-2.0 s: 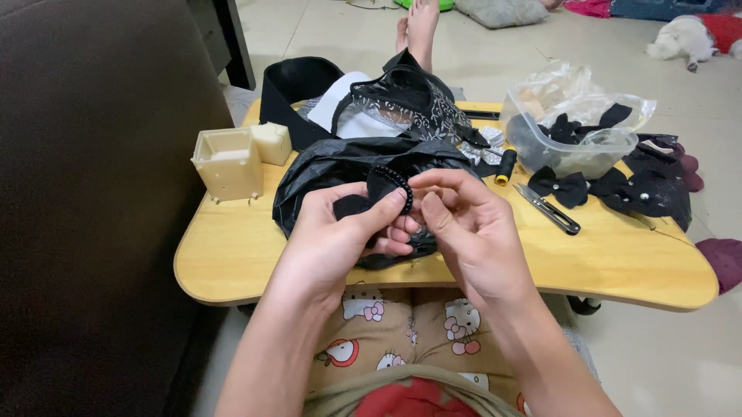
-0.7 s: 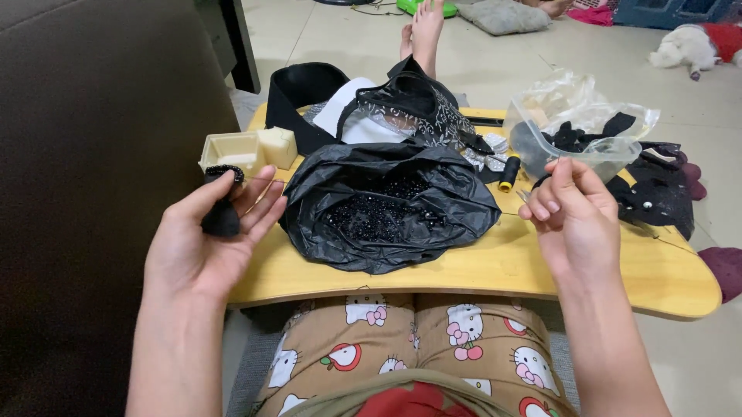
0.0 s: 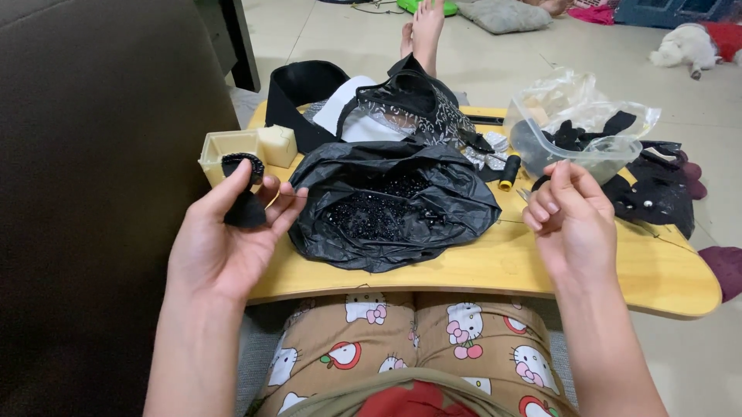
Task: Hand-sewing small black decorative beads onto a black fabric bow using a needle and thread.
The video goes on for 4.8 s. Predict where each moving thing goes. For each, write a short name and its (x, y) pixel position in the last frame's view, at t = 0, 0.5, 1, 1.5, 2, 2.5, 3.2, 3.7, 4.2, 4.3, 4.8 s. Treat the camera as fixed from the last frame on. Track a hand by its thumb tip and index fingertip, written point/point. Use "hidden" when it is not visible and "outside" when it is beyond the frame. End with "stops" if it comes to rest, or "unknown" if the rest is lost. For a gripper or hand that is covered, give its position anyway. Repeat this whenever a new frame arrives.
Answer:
black fabric bow with beaded edge: (243, 193) (270, 199) (317, 206) (362, 218) (376, 219) (378, 220) (384, 224) (386, 223) (379, 221) stops
sewing needle with black thread: hidden hidden hidden (427, 204) (417, 215) (418, 222) (420, 230) (421, 231) (409, 227) (406, 231) (399, 201)
left hand: (242, 167)/(265, 170) (272, 175)/(286, 184) (334, 192)/(341, 204) (382, 209)/(388, 220) (393, 225)/(399, 231) (394, 227)/(394, 231) (400, 236)/(401, 241) (401, 235)/(401, 244) (395, 231)/(403, 240) (397, 230)/(405, 237) (398, 208)/(390, 196)
right hand: (564, 165)/(553, 173) (557, 166)/(544, 173) (519, 177)/(517, 176) (446, 198)/(442, 202) (434, 208)/(430, 205) (436, 212)/(431, 212) (434, 222)/(430, 224) (430, 220)/(429, 226) (423, 222)/(414, 215) (423, 223)/(414, 210) (405, 218)/(402, 223)

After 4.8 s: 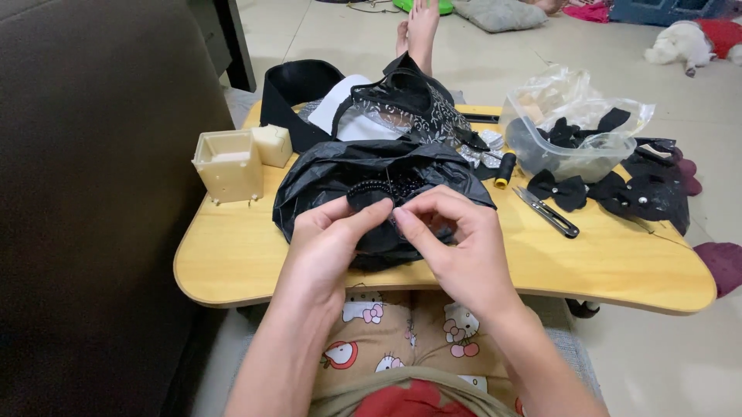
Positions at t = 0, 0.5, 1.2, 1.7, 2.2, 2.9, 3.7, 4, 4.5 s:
black fabric bow with beaded edge: (372, 215) (376, 226) (380, 232) (324, 215) (283, 220) (286, 211) (356, 221) (388, 241) (384, 252)
sewing needle with black thread: (392, 199) (390, 210) (390, 215) hidden hidden hidden hidden hidden hidden
left hand: (392, 206)/(384, 195) (390, 215)/(389, 195) (381, 208)/(387, 195) (315, 197)/(326, 184) (277, 198)/(272, 176) (277, 191)/(269, 173) (345, 207)/(344, 193) (381, 217)/(379, 214) (383, 224)/(382, 219)
right hand: (399, 216)/(395, 221) (396, 221)/(390, 225) (396, 220)/(396, 217) (557, 166)/(547, 157) (585, 165)/(573, 175) (533, 181)/(531, 185) (450, 186)/(442, 161) (386, 216)/(381, 229) (401, 224)/(398, 245)

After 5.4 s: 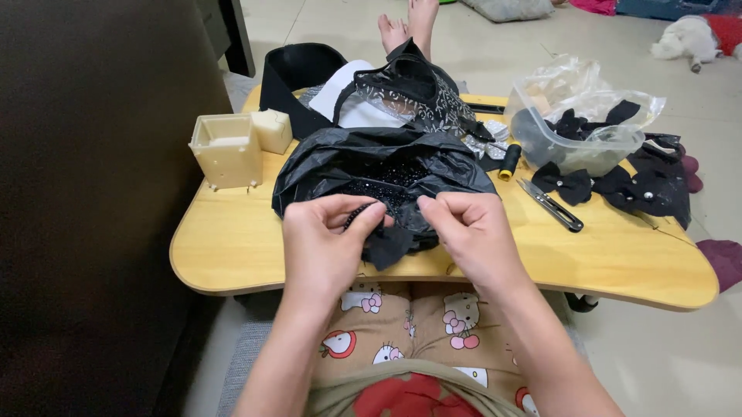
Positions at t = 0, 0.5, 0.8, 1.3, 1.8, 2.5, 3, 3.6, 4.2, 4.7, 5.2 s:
black fabric bow with beaded edge: (379, 236) (379, 237) (376, 238) (375, 237) (374, 235) (375, 235) (372, 236) (377, 242) (363, 231) (271, 205) (258, 207)
left hand: (381, 208)/(379, 200) (381, 210)/(376, 199) (380, 210)/(375, 201) (377, 207)/(377, 198) (375, 206)/(375, 198) (374, 208)/(372, 198) (373, 207)/(373, 196) (381, 220)/(383, 205) (362, 206)/(362, 189) (258, 182)/(258, 175) (241, 185)/(245, 182)
right hand: (421, 200)/(446, 248) (416, 205)/(439, 250) (422, 202)/(444, 247) (421, 205)/(445, 248) (425, 202)/(445, 248) (425, 203)/(446, 247) (429, 200)/(448, 244) (439, 195)/(452, 239) (449, 190)/(444, 210) (482, 178)/(488, 211) (523, 164)/(494, 177)

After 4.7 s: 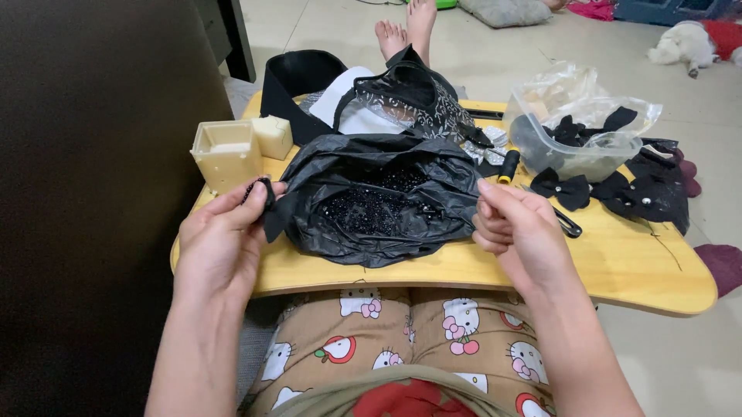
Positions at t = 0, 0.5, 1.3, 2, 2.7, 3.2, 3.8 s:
black fabric bow with beaded edge: (270, 210) (257, 211) (225, 214) (233, 225) (233, 221) (238, 225) (240, 226)
sewing needle with black thread: hidden hidden hidden (531, 164) (415, 196) (395, 219) (391, 215)
left hand: (257, 187)/(257, 180) (240, 190)/(244, 186) (207, 198)/(215, 190) (214, 197)/(220, 186) (226, 180)/(226, 179) (234, 181)/(231, 178) (234, 179)/(232, 178)
right hand: (480, 182)/(486, 215) (520, 168)/(493, 181) (563, 165)/(548, 172) (531, 170)/(517, 176) (426, 202)/(422, 196) (407, 222)/(402, 216) (406, 220)/(399, 211)

